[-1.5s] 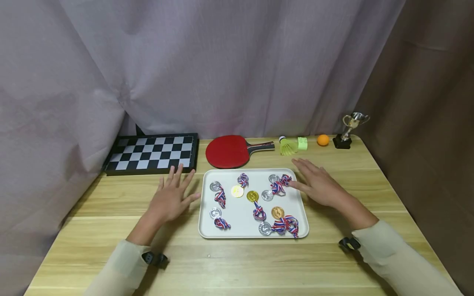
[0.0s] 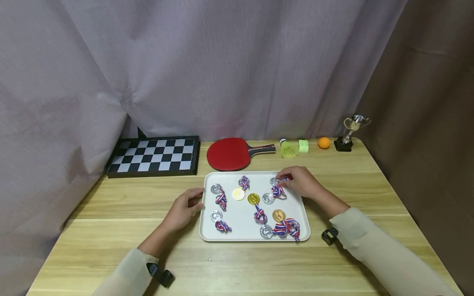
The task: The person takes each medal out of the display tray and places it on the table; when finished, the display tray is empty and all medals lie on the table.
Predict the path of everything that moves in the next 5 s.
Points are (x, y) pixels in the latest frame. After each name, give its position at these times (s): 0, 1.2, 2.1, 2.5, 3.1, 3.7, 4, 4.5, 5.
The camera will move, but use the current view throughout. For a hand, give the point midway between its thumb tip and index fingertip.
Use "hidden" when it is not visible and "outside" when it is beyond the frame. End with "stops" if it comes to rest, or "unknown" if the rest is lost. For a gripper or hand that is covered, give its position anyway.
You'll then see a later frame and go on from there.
silver medal with striped ribbon: (278, 182) (300, 173) (315, 171) (312, 169) (311, 168) (314, 169) stops
right hand: (286, 180) (306, 165) (323, 168) (320, 168) (320, 162) (298, 172) (281, 185) (273, 197) (275, 199)

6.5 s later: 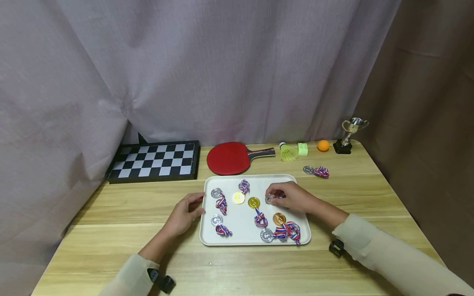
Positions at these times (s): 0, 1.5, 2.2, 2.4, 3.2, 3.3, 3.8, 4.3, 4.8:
silver medal with striped ribbon: (272, 197) (337, 167) stops
right hand: (276, 199) (336, 161) (339, 163) (340, 163) (341, 160) (342, 160) (342, 156) (326, 163) (297, 189)

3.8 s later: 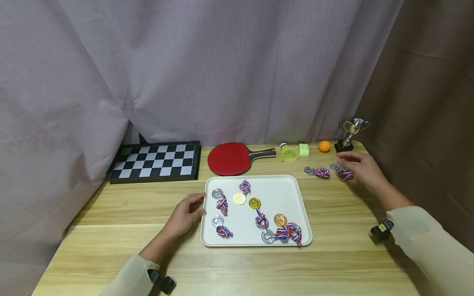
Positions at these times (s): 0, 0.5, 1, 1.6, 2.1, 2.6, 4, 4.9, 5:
bronze medal with striped ribbon: (287, 226) (287, 226) (287, 226) (287, 226) (286, 227) (286, 224) (351, 184) (363, 171) (363, 171)
right hand: (343, 157) (327, 164) (299, 190) (286, 211) (286, 217) (290, 215) (347, 169) (363, 163) (362, 163)

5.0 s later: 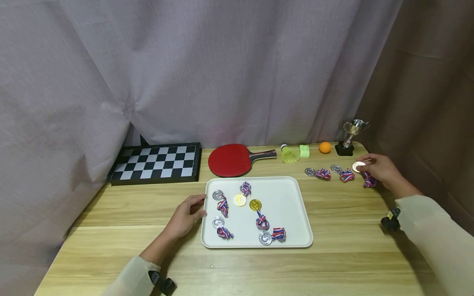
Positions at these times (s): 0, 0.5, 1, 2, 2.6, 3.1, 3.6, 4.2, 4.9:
gold medal with striped ribbon: (259, 213) (259, 213) (259, 213) (259, 213) (259, 213) (259, 213) (259, 213) (260, 212) (269, 199)
right hand: (362, 164) (359, 163) (359, 163) (348, 161) (305, 182) (272, 196) (263, 203) (266, 204) (270, 187)

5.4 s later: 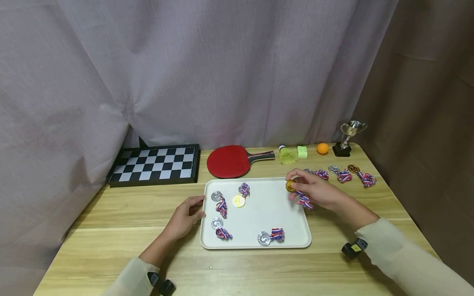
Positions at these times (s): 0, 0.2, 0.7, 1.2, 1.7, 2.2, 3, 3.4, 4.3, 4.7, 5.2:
gold medal with striped ribbon: (297, 193) (314, 192) (320, 194) stops
right hand: (296, 182) (311, 182) (319, 184) (315, 186) (316, 186) (317, 184) (293, 196) (272, 220) (268, 238) (269, 235) (270, 229)

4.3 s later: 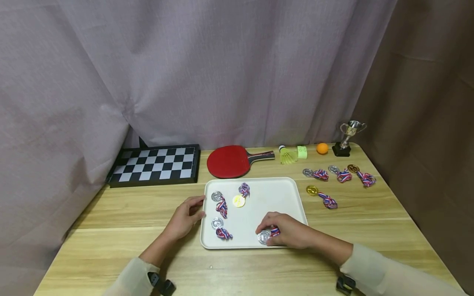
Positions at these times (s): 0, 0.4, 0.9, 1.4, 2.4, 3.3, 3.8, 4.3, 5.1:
silver medal with striped ribbon: (269, 235) (269, 234) (268, 230) (278, 221) (348, 197) stops
right hand: (269, 237) (270, 235) (270, 229) (278, 214) (348, 188) (348, 188) (349, 187) (345, 182) (284, 190)

